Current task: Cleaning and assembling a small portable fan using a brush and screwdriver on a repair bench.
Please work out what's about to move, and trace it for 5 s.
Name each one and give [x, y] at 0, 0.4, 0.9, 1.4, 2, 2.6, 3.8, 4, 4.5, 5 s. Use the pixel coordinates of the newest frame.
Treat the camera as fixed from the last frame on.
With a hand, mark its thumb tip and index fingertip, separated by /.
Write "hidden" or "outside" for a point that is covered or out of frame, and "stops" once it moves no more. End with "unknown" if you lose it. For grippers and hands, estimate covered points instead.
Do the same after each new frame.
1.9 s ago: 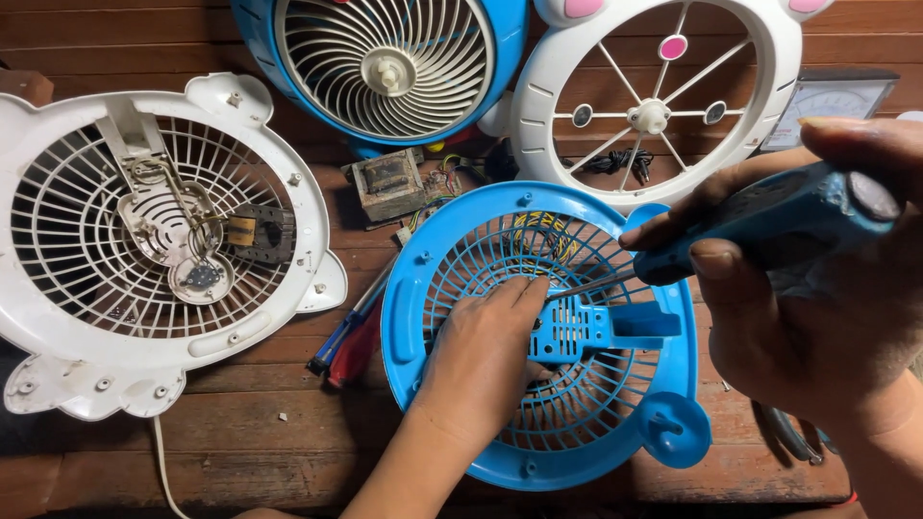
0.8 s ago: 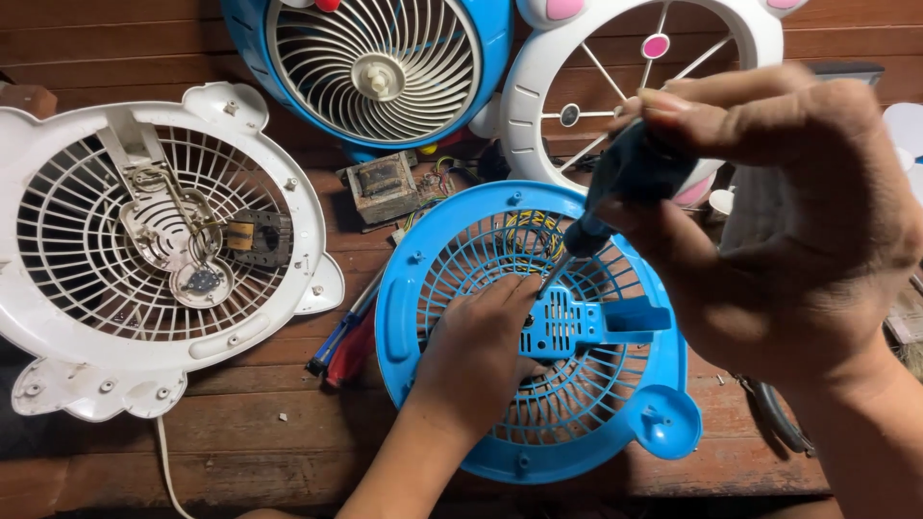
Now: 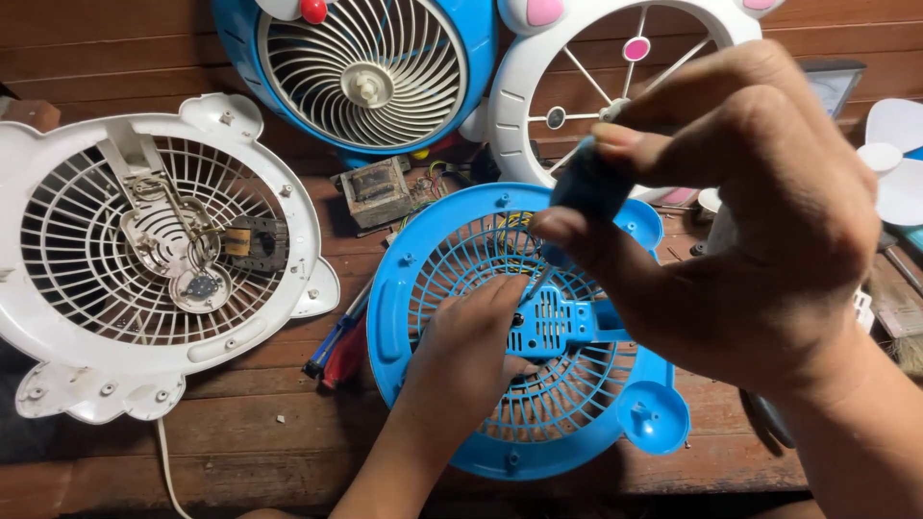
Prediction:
blue-handled screwdriver: [577, 202] [546, 210] [572, 216] [558, 220] [564, 206] [567, 215] [577, 218] [588, 212] [534, 215] [569, 212]
left hand: [527, 372]/[523, 316] [530, 376]/[526, 278] [530, 375]/[526, 279] [525, 375]/[525, 279] [528, 376]/[529, 283] [527, 375]/[526, 283] [526, 373]/[530, 284] [526, 372]/[526, 283] [521, 374]/[535, 293] [513, 366]/[540, 289]
right hand: [557, 206]/[639, 166] [538, 215]/[587, 169] [487, 214]/[602, 180] [543, 207]/[597, 171] [516, 220]/[614, 156] [497, 222]/[602, 156] [556, 218]/[662, 174] [532, 207]/[656, 152] [521, 234]/[598, 177] [554, 241]/[647, 150]

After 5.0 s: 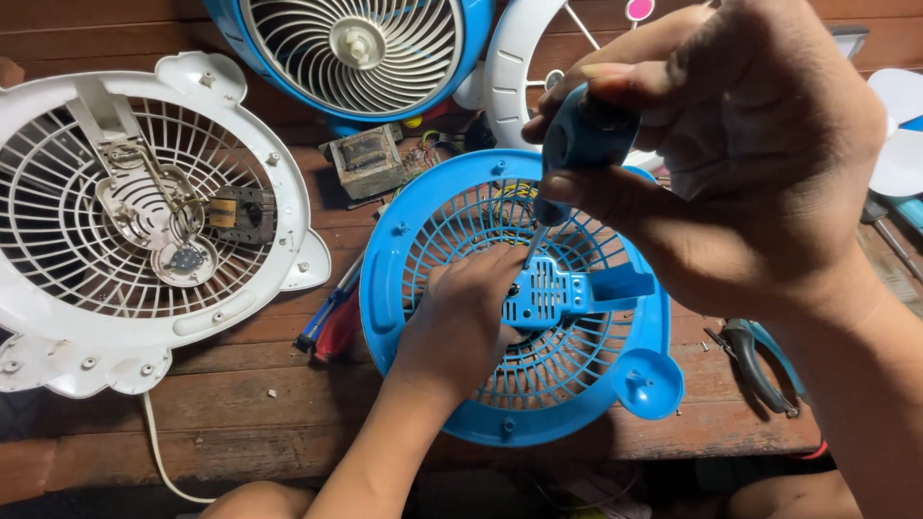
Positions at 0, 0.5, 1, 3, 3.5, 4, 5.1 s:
blue plastic fan rear grille housing: [515, 297] [517, 294] [515, 298] [502, 298] [483, 294] [475, 300] [463, 289]
blue-handled screwdriver: [574, 161] [584, 152] [573, 157] outside outside [890, 238] [583, 273]
left hand: [507, 338]/[536, 260] [506, 328]/[530, 250] [496, 332]/[528, 254] [518, 339]/[519, 247] [502, 337]/[508, 242] [489, 348]/[505, 248] [473, 331]/[477, 234]
right hand: [557, 195]/[660, 90] [533, 164]/[653, 87] [518, 157]/[640, 98] outside outside [860, 246]/[891, 165] [617, 307]/[580, 280]

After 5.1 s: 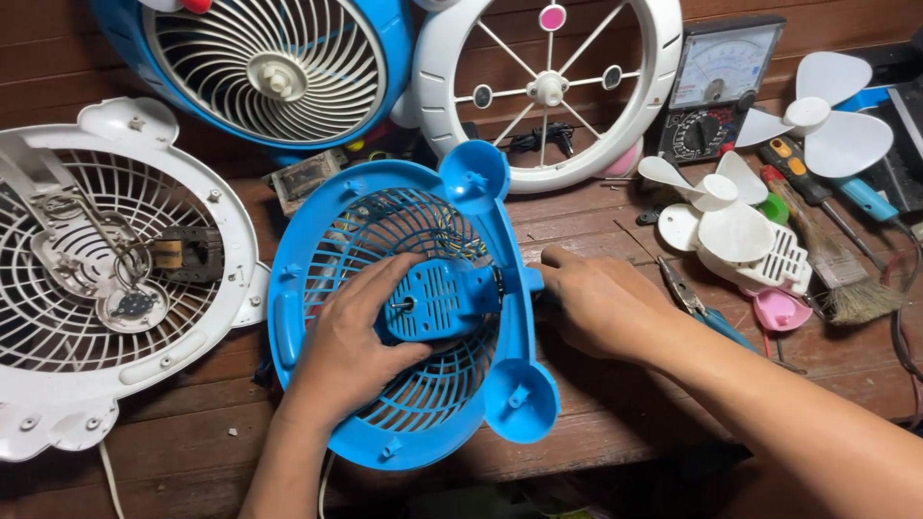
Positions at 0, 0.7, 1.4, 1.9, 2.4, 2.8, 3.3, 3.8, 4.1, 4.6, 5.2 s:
blue plastic fan rear grille housing: [408, 310] [426, 315] [527, 308] [538, 306] stops
blue-handled screwdriver: [535, 281] [591, 265] [626, 307] [582, 311] [578, 312] [573, 307] [730, 264] [819, 332] [726, 344] [676, 343] [668, 338]
left hand: [423, 352]/[417, 254] [432, 355]/[434, 262] [536, 349]/[532, 260] [521, 340]/[520, 261] [504, 321]/[519, 261] [507, 333]/[521, 266] [545, 348]/[530, 259] [546, 344]/[534, 266] stops
right hand: [570, 312]/[533, 289] [572, 285]/[569, 258] [583, 322]/[583, 316] [567, 329]/[554, 325] [560, 324]/[558, 323] [565, 319]/[549, 295] [667, 257]/[699, 210] outside outside/[850, 369] [835, 294]/[773, 342] [733, 362]/[775, 259]

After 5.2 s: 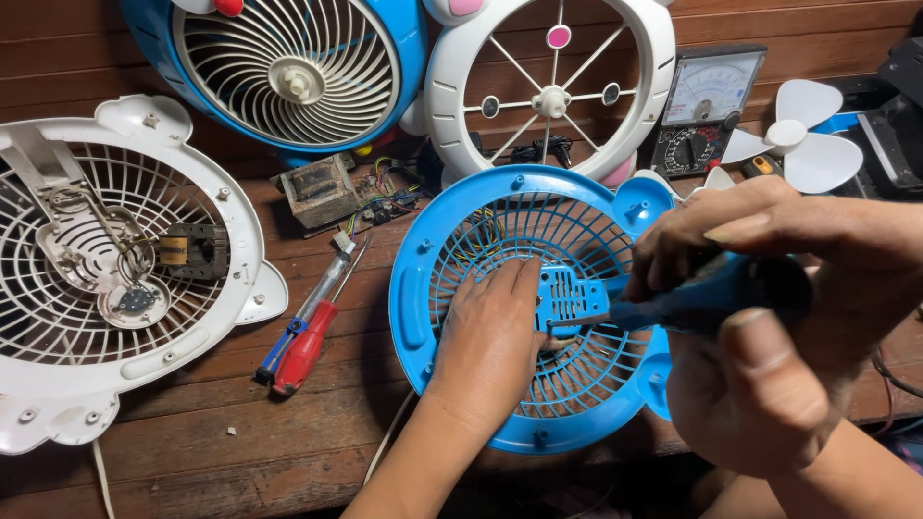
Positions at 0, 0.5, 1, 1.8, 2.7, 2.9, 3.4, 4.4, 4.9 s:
blue-handled screwdriver: [685, 303] [621, 270] [652, 281] [623, 288] [653, 331] [636, 321] [651, 318] [634, 286] [632, 305]
left hand: [546, 339]/[539, 264] [544, 336]/[537, 261] [547, 340]/[525, 257] [558, 347]/[524, 266] [558, 351]/[529, 268] [560, 348]/[527, 287] stops
right hand: [746, 317]/[779, 231] [647, 290]/[681, 239] [613, 325]/[745, 252] [670, 309]/[640, 289] [626, 404]/[709, 329] [673, 341]/[663, 311] [652, 349]/[737, 299] [647, 347]/[719, 274] [643, 333]/[611, 280]

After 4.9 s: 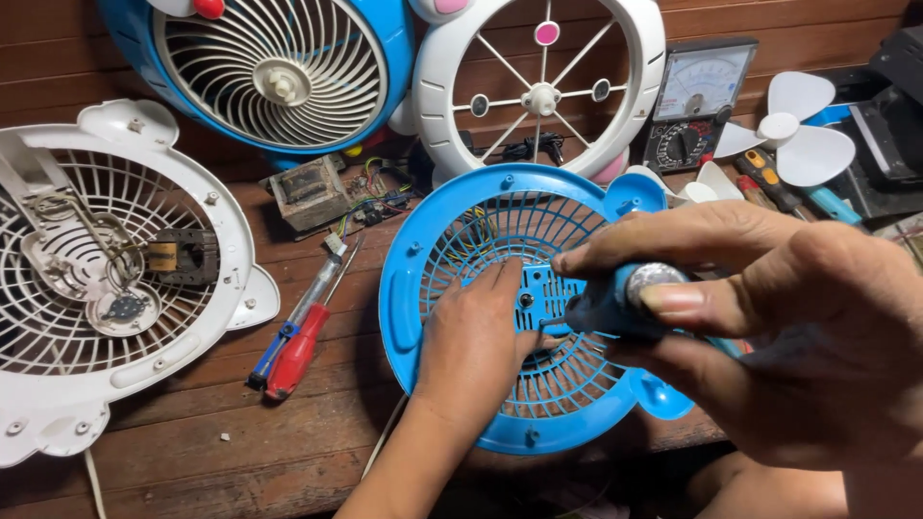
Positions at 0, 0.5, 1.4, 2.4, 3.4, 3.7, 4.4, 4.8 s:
blue-handled screwdriver: [617, 303] [657, 290] [653, 302] [641, 304] [634, 315] [640, 297] [636, 290] [617, 296]
left hand: [551, 344]/[518, 279] [544, 339]/[531, 263] [554, 341]/[529, 278] stops
right hand: [629, 331]/[595, 278] [636, 304]/[716, 315] [647, 335]/[705, 314] [632, 346]/[718, 300] [665, 354]/[651, 280] [619, 301]/[714, 285] [625, 294]/[740, 263] [652, 332]/[629, 268]

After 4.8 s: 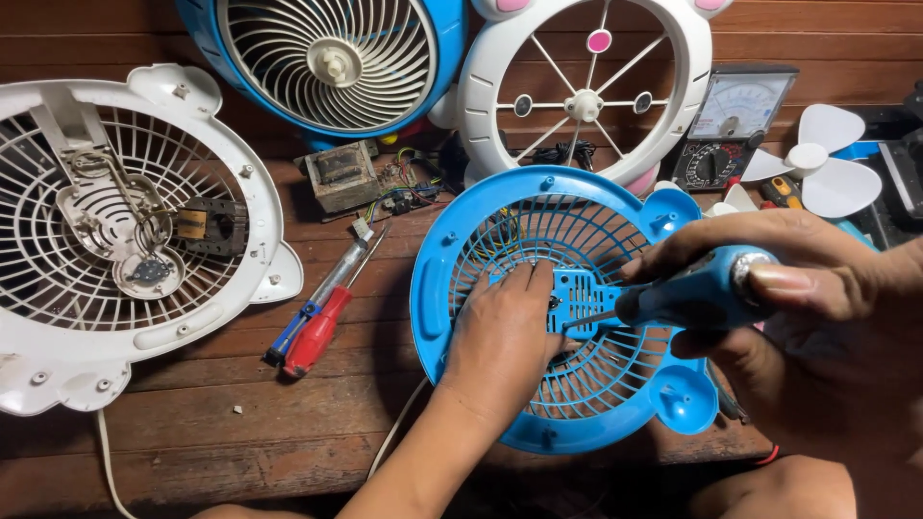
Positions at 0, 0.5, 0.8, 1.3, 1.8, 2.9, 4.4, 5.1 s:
blue plastic fan rear grille housing: [560, 308] [558, 311] [561, 306] [586, 310] [557, 310] [542, 303] [554, 312] [557, 312]
blue-handled screwdriver: [675, 297] [723, 288] [822, 326] [906, 237] [835, 314] [754, 336] [708, 333] [708, 333]
left hand: [569, 347]/[549, 277] [571, 348]/[551, 277] [573, 347]/[552, 261] [520, 300]/[456, 218] [454, 344]/[432, 308] [411, 345]/[427, 395] [461, 366]/[473, 273] [473, 374]/[480, 275]
right hand: [711, 334]/[689, 271] [686, 284]/[740, 259] [791, 349]/[820, 291] outside [884, 342]/[920, 339] [698, 332]/[714, 311] [558, 319]/[600, 346] [562, 326]/[569, 317]

